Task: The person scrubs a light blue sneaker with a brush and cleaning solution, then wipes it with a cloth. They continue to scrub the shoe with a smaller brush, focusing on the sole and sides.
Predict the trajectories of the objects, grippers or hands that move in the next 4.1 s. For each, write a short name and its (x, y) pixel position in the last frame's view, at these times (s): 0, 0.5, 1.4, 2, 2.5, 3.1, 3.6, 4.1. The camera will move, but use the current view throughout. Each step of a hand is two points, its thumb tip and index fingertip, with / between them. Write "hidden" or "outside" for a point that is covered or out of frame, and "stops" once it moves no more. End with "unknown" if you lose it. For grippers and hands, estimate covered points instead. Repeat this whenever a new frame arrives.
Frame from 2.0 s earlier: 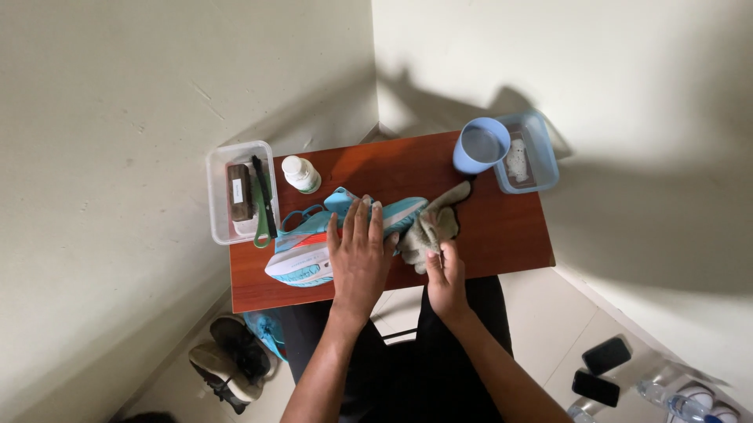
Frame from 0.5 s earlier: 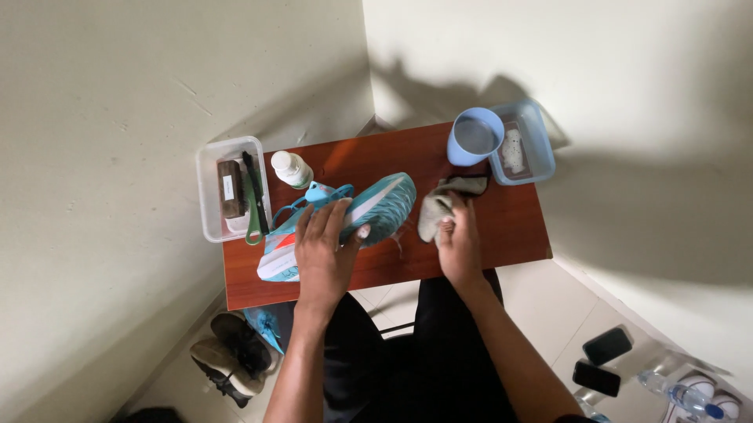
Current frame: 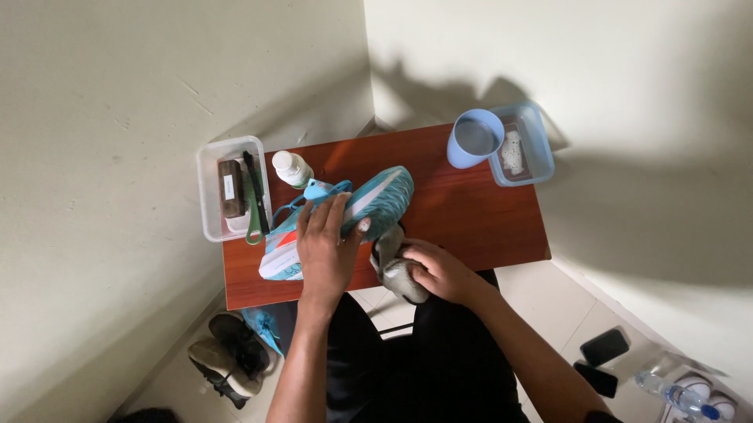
gray cloth with dark trim: (397, 266) (460, 221) (480, 220) (450, 217) (467, 222) (452, 217) (453, 226) (451, 224)
left hand: (368, 221)/(350, 195) (390, 227)/(377, 204) (478, 249)/(460, 230) (376, 221)/(371, 206) (383, 227)/(382, 207) (384, 217)/(384, 199) stops
right hand: (405, 264)/(397, 256) (477, 222)/(482, 201) (468, 225)/(470, 229) (456, 191)/(456, 190) (441, 183)/(444, 180) (425, 202)/(425, 198) (467, 195)/(461, 191) (467, 194)/(461, 192)

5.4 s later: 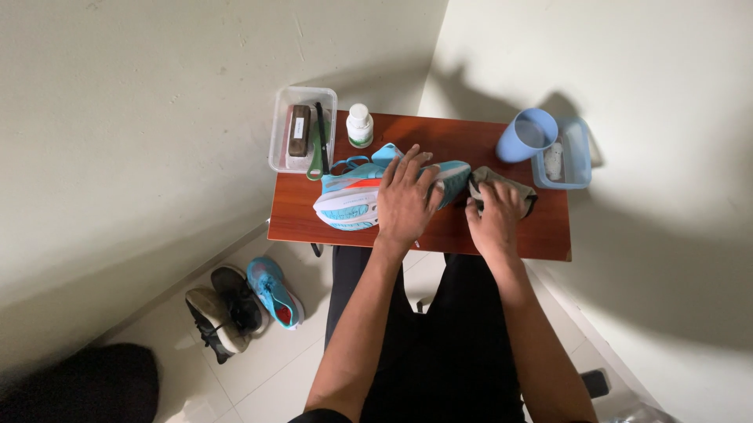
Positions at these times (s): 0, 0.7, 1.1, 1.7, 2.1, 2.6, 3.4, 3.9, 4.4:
light blue sneaker with orange stripe: (384, 192) (387, 190) (389, 190) (389, 190) (389, 190) (390, 190) (407, 192) stops
gray cloth with dark trim: (504, 194) (506, 205) (523, 211) (532, 220) (534, 219) (539, 226) stops
slim black brush: (322, 136) (322, 136) (322, 136) (322, 136) (322, 136) (322, 136) (322, 136) (318, 122) (315, 115)
left hand: (439, 181)/(437, 170) (454, 189)/(448, 168) (517, 243)/(518, 226) (513, 250)/(522, 225) (510, 256)/(515, 225) (342, 182)/(336, 162) (322, 185)/(316, 172) stops
right hand: (471, 200)/(481, 186) (481, 229)/(485, 201) (495, 236)/(495, 217) (521, 241)/(523, 217) (514, 232)/(524, 203) (374, 172)/(365, 158) (324, 143)/(300, 130) (326, 155)/(340, 147) (341, 145)/(342, 124)

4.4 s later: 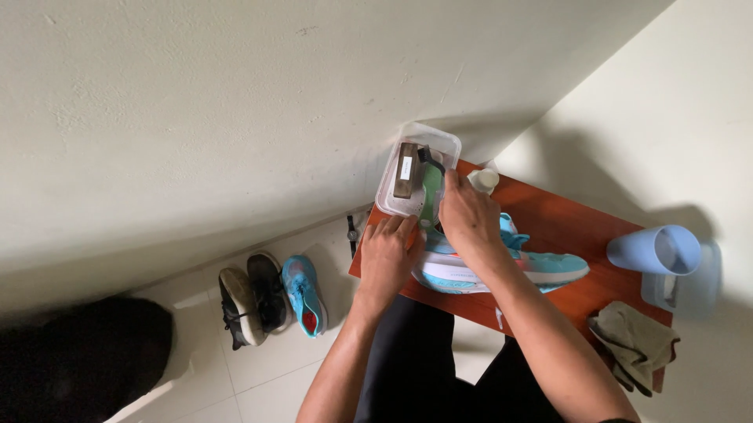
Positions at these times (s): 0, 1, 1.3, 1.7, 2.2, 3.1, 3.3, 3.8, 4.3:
light blue sneaker with orange stripe: (497, 263) (461, 276) (473, 258) (473, 258) (473, 258) (473, 258) (473, 258) (473, 258) (489, 261)
slim black brush: (438, 168) (677, 294) (716, 323) (668, 281) (685, 289) (691, 302) (684, 302) (682, 319) (619, 304)
left hand: (418, 234)/(417, 223) (608, 318)/(610, 296) (657, 351)/(670, 332) (639, 333)/(655, 313) (640, 328)/(654, 310) (632, 327)/(651, 307) (632, 328)/(649, 307) (579, 309)/(587, 283) (451, 291)/(473, 246)
right hand: (448, 200)/(452, 176) (668, 339)/(670, 309) (706, 352)/(706, 334) (649, 307)/(657, 287) (690, 311)/(668, 301) (684, 330)/(673, 314) (678, 326)/(664, 314) (658, 345)/(645, 336) (615, 321)/(586, 309)

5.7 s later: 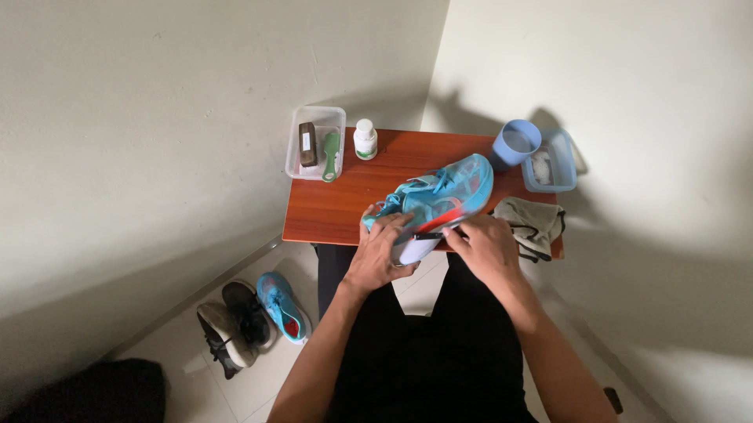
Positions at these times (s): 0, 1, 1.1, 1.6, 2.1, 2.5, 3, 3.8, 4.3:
slim black brush: (445, 234) (463, 226) (451, 229) (462, 227) (455, 230) (436, 241) (434, 242) (457, 228) (457, 229)
left hand: (424, 260)/(408, 232) (419, 255)/(407, 215) (421, 255)/(408, 215) (419, 257)/(410, 217) stops
right hand: (444, 230)/(463, 240) (442, 219)/(470, 233) (432, 221)/(459, 235) (440, 221)/(466, 231) (438, 225)/(460, 233) (409, 237)/(434, 245) (408, 239)/(432, 245) (433, 223)/(458, 232) (430, 225)/(457, 237)

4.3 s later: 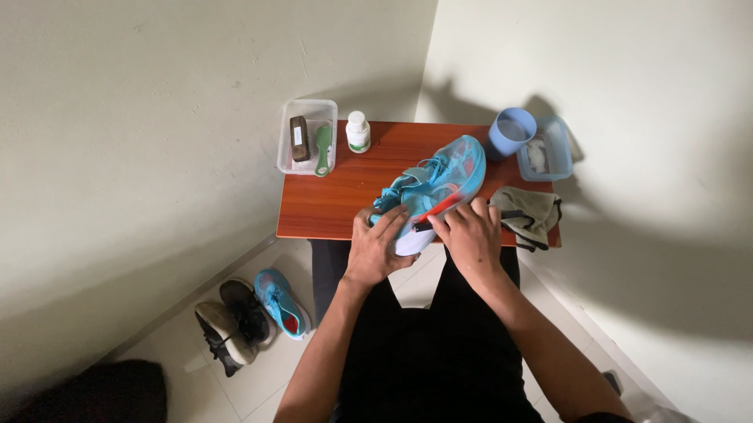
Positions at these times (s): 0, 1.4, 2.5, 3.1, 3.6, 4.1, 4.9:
light blue sneaker with orange stripe: (431, 190) (430, 189) (419, 180) (416, 181) (427, 183) stops
slim black brush: (453, 221) (434, 239) (450, 235) (457, 219) (459, 213) (456, 216) (430, 238)
left hand: (415, 254)/(409, 214) (415, 250)/(407, 212) (409, 247)/(397, 204) (411, 244)/(396, 204) (416, 248)/(408, 209) stops
right hand: (426, 217)/(453, 228) (409, 236)/(435, 245) (422, 237)/(449, 243) (430, 219)/(459, 228) (430, 214)/(456, 219) (427, 219)/(453, 223) (399, 239)/(426, 244)

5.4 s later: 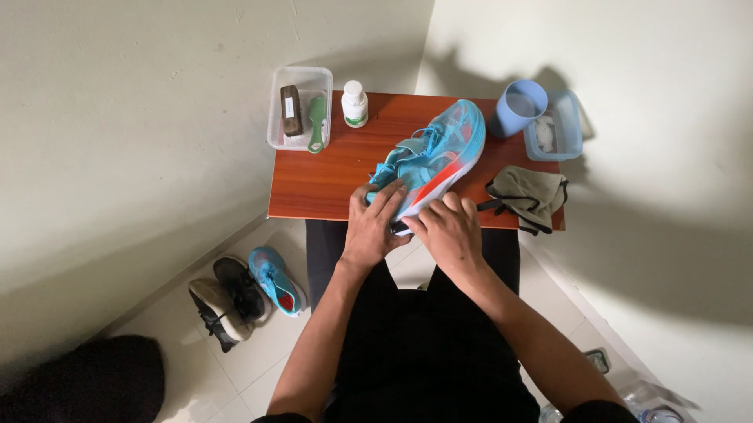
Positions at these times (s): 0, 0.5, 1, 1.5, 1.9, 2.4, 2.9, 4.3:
slim black brush: (432, 217) (433, 218) (433, 218) (433, 215) (458, 207) (457, 201) (464, 205) (465, 207)
right hand: (401, 218)/(428, 224) (404, 219)/(429, 225) (404, 218)/(429, 225) (404, 214)/(428, 220) (426, 207)/(451, 214) (427, 198)/(452, 208) (434, 202)/(458, 214) (439, 208)/(463, 220)

